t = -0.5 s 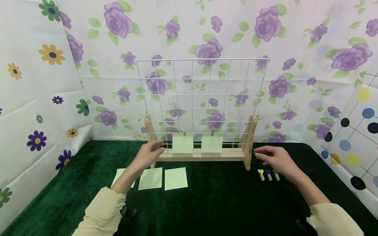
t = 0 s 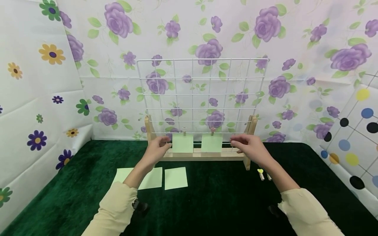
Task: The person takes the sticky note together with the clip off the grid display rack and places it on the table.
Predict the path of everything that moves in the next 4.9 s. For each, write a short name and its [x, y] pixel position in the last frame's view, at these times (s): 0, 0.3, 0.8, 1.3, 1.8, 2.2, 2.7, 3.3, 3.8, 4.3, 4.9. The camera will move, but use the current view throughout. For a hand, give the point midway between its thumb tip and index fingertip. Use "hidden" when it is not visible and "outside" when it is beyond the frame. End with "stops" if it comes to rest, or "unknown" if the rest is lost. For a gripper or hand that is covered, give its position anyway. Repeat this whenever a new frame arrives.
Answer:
right hand: [227, 139] [216, 136] [195, 131] [184, 128] [182, 126] [181, 127] [179, 128] [179, 129] [179, 130] [180, 129] [183, 128]

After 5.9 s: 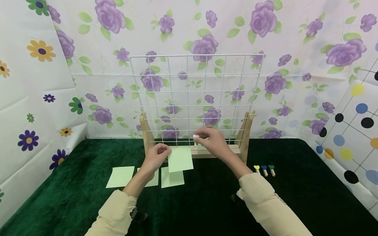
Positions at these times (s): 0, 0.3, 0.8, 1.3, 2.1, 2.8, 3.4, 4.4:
light green sticky note: [180, 159] [183, 163] [187, 168] [193, 170] [197, 173] stops
wooden clip with white heart: [196, 140] [205, 144] [220, 151] [240, 156] [266, 159] [279, 167] stops
left hand: [169, 149] [171, 152] [176, 157] [179, 160] [186, 162] stops
right hand: [192, 136] [201, 141] [216, 147] [234, 151] [260, 154] [273, 162] [273, 165] [272, 152]

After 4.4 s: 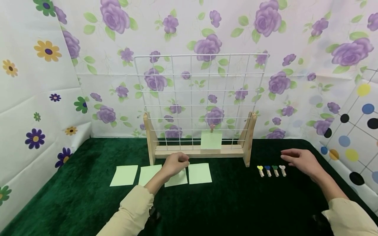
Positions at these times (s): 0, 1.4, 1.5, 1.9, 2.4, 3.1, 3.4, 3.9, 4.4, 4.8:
left hand: [187, 160] [197, 139] [198, 138] [199, 136] [201, 135] [201, 135] [201, 136] [201, 136] [200, 137] [200, 139]
right hand: [276, 153] [222, 130] [219, 129] [212, 126] [208, 124] stops

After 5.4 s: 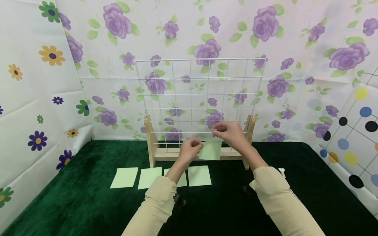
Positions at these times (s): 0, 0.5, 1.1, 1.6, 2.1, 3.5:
light green sticky note: [210, 150] [209, 156] [211, 160] [218, 170] [223, 170] [223, 175]
wooden clip with pink heart: [214, 132] [218, 133] [230, 143] [245, 153] [262, 158] [288, 173]
left hand: [200, 144] [199, 147] [198, 152] [206, 160] [209, 162] [210, 166]
right hand: [210, 130] [213, 130] [224, 139] [240, 149] [255, 153] [281, 168]

